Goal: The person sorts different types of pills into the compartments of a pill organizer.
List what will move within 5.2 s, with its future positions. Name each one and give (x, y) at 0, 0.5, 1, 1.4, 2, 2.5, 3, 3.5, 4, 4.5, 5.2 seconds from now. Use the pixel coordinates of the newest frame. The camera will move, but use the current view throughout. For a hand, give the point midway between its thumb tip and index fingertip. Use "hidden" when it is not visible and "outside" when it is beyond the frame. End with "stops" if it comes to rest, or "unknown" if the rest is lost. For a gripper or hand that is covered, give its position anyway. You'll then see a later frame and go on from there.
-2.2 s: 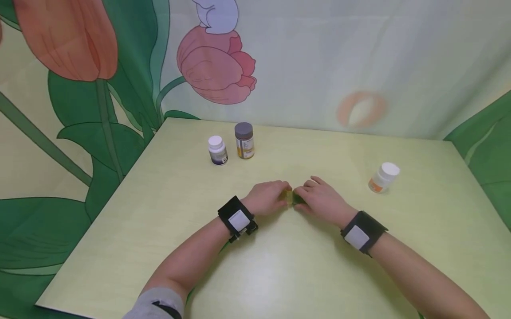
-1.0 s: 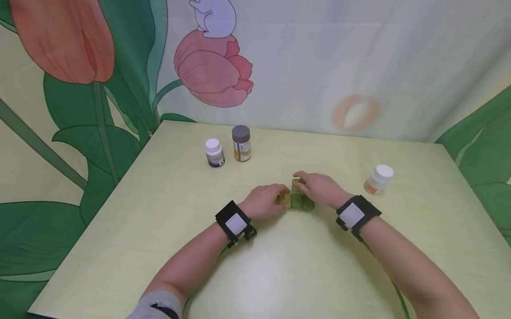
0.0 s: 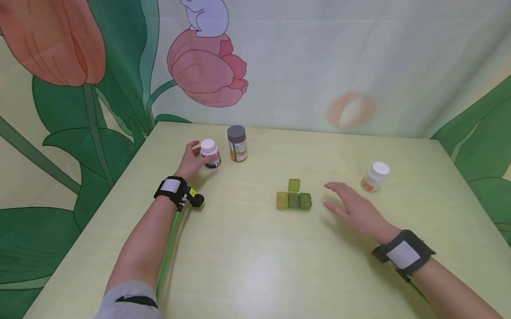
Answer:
white pill bottle with dark label: (211, 156) (211, 158) (229, 181) (259, 207) (297, 228) stops
white bottle cap: (208, 144) (208, 146) (228, 171) (259, 197) (301, 220) (304, 223) stops
left hand: (208, 148) (215, 154) (235, 177) (264, 205) (301, 228) stops
right hand: (322, 193) (320, 195) (323, 198) (323, 201) (301, 217) (296, 224) (306, 217) (302, 222) (292, 221) (306, 218) (299, 223)

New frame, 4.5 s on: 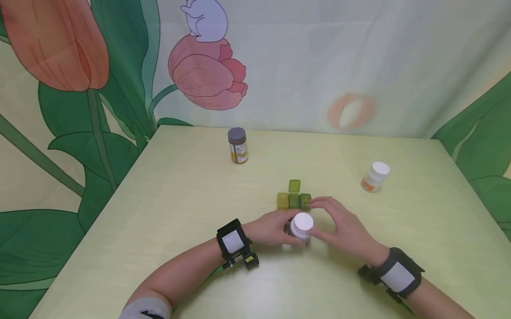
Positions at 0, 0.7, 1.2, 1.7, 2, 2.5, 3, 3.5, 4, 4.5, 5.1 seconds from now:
white bottle cap: (303, 222) (303, 222) (304, 221) (312, 216) (327, 213) (338, 211) (344, 220) (342, 224) stops
left hand: (304, 230) (305, 228) (305, 229) (304, 230) (304, 230) (304, 231) (304, 231) (304, 231) (301, 228) (281, 192) (284, 201)
right hand: (306, 218) (299, 223) (299, 220) (307, 214) (320, 212) (332, 209) (339, 220) (336, 223) (333, 221) (302, 225) (293, 230)

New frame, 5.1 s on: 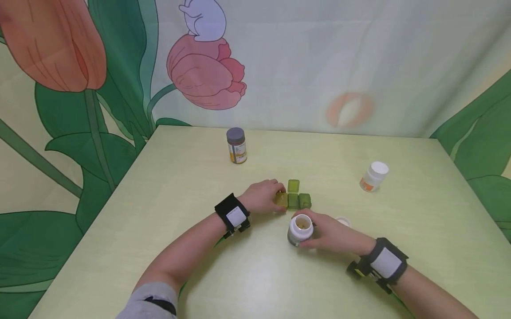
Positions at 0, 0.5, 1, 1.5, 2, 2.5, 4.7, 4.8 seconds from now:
white pill bottle with dark label: (300, 230) (312, 204) (315, 192) (307, 194) stops
right hand: (293, 230) (305, 198) (308, 192) (302, 194) (301, 192) stops

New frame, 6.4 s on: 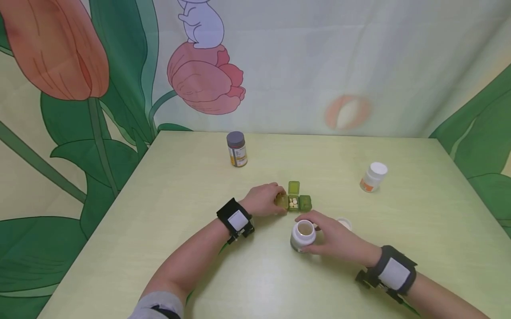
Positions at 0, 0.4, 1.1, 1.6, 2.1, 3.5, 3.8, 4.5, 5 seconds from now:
white bottle cap: (343, 223) (343, 224) (343, 226) (331, 211) (309, 217) (305, 228) stops
left hand: (284, 202) (284, 200) (303, 234) stops
right hand: (296, 233) (310, 226) (334, 226) (324, 211) (307, 217) (300, 227) (305, 227) (293, 226) (305, 228)

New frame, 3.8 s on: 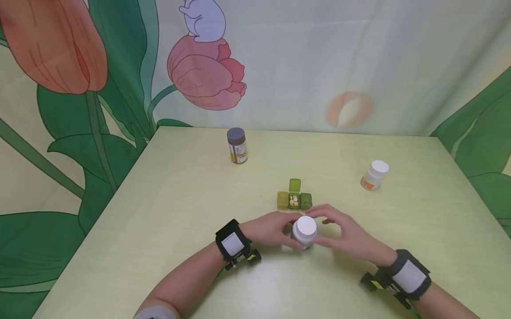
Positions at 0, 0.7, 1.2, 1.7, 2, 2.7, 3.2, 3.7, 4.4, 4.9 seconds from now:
white pill bottle with dark label: (303, 234) (304, 234) (304, 234) (303, 234) (304, 234) (304, 233) (304, 233) (313, 230) (383, 197) (388, 195)
white bottle cap: (307, 226) (307, 226) (307, 226) (307, 225) (307, 226) (306, 225) (307, 225) (317, 221) (391, 187) (396, 186)
left hand: (304, 234) (304, 234) (305, 234) (304, 234) (305, 232) (304, 233) (304, 234) (300, 219) (288, 198) (282, 191)
right hand: (306, 225) (294, 224) (306, 226) (291, 224) (298, 227) (301, 224) (300, 226) (310, 220) (380, 186) (379, 173)

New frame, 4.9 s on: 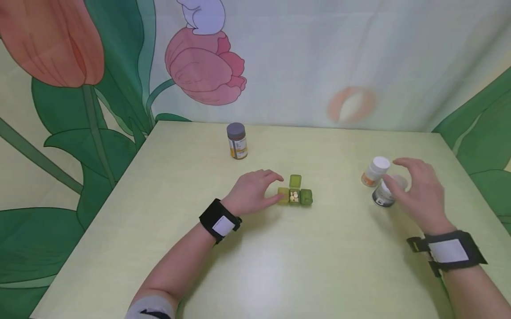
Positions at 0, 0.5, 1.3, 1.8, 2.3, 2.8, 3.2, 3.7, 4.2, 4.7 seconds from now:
right hand: (381, 170) (305, 176) (293, 200) (292, 206) (292, 196) stops

